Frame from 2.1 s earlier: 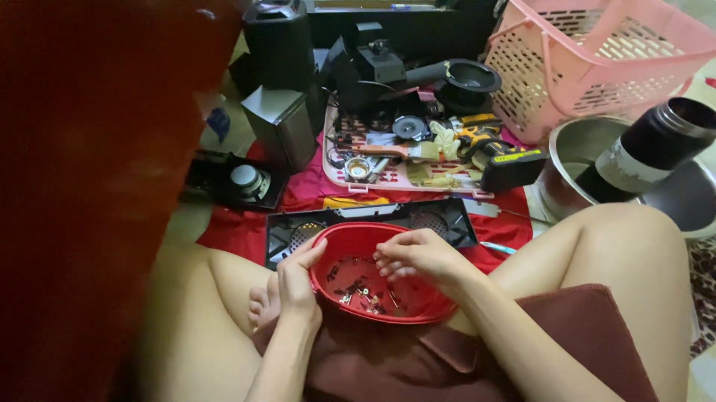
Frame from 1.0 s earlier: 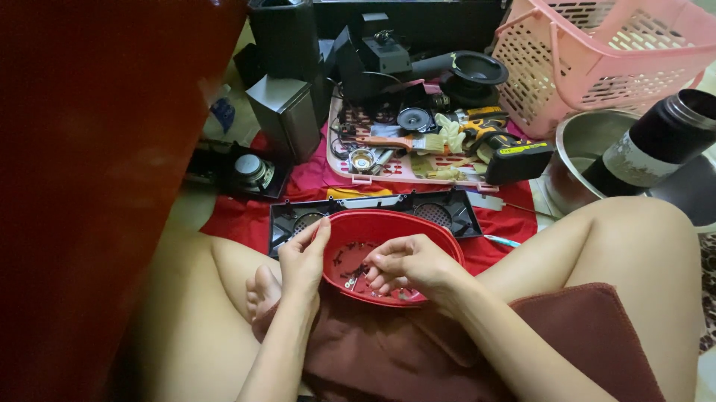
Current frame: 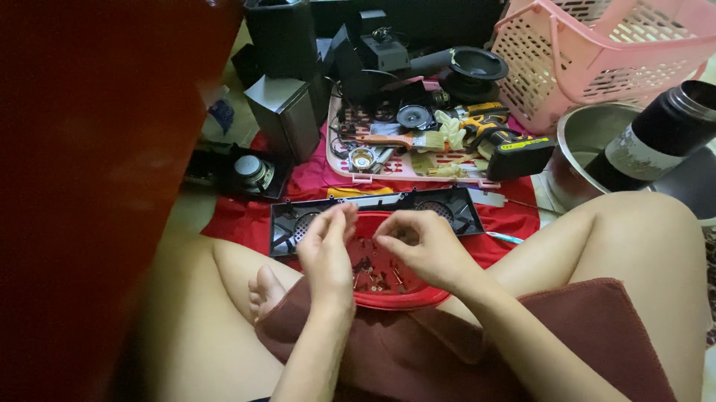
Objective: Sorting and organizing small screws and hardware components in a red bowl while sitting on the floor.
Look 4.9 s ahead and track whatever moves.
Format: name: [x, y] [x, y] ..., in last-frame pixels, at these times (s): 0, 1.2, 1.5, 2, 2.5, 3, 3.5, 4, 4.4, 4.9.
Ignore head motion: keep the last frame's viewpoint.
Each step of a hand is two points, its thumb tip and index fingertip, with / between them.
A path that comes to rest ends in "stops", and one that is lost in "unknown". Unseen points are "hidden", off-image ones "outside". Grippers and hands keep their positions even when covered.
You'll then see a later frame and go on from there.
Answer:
red oval plastic bowl: [386, 261] [386, 261] [386, 261] [386, 261] [377, 255] [379, 257] [385, 230] [393, 240] [403, 248] [414, 236]
few small black screws: hidden [332, 251] [300, 244] [313, 232] hidden hidden hidden hidden hidden hidden
left hand: [338, 211]/[350, 202] [315, 217]/[347, 215] [289, 212]/[314, 201] [270, 206]/[323, 181] [287, 203]/[320, 200] [329, 233]/[303, 264] [319, 226]/[308, 258] [306, 215]/[301, 264] [324, 220]/[318, 272] [269, 194]/[265, 256]
right hand: [381, 245]/[375, 237] [401, 208]/[398, 210] [399, 221]/[408, 233] [393, 232]/[394, 258] [402, 237]/[394, 238] [407, 227]/[396, 221] [427, 201]/[439, 164] [491, 195]/[470, 190] [490, 202]/[472, 200] [504, 201]/[488, 199]

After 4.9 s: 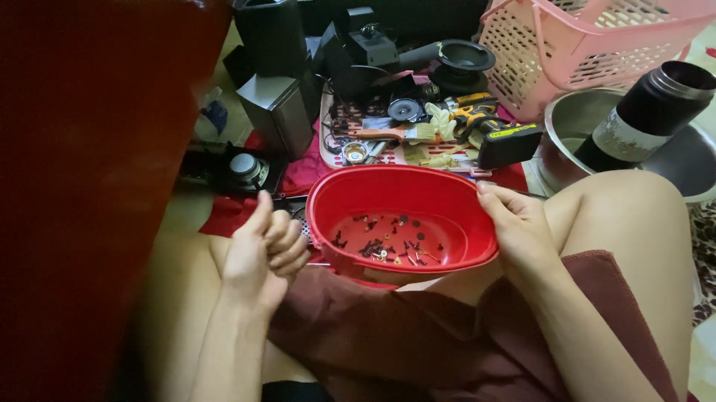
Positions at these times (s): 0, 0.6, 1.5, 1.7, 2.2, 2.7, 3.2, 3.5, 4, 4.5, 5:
red oval plastic bowl: [402, 224] [405, 212] [392, 237] [388, 245] [381, 246] [377, 246] [376, 242] [378, 260] stops
left hand: [261, 185]/[258, 243] [295, 218]/[312, 196] [293, 201]/[300, 260] [325, 223]/[314, 264] [306, 215]/[320, 256] [309, 209]/[324, 250] [308, 208]/[315, 247] [307, 219]/[315, 267] [328, 228]/[320, 269] [326, 226]/[319, 272] [328, 224]/[320, 265]
right hand: [486, 187]/[471, 187] [490, 189]/[477, 188] [468, 186]/[453, 188] [466, 188]/[448, 191] [460, 195]/[441, 199] [457, 196]/[437, 198] [454, 197]/[439, 200] [396, 234]/[389, 218] [359, 294]/[356, 291] [355, 285]/[354, 281] [353, 290]/[345, 290]

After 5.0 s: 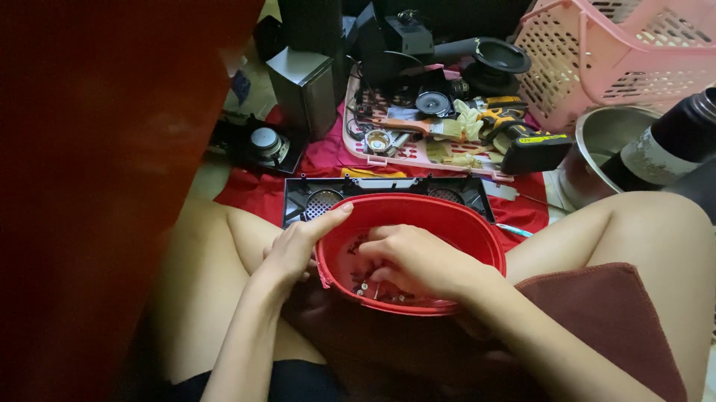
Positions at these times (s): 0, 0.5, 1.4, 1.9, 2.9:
red oval plastic bowl: [409, 255] [408, 254] [392, 226] [391, 213] [392, 126]
left hand: [360, 209]/[343, 250] [359, 212]/[342, 250] [327, 198]/[325, 234] [281, 178]/[293, 236] [283, 200]/[304, 216]
right hand: [374, 278]/[366, 277] [371, 279]/[369, 276] [473, 158]/[481, 192] [452, 200]/[465, 228] [427, 133]/[429, 157]

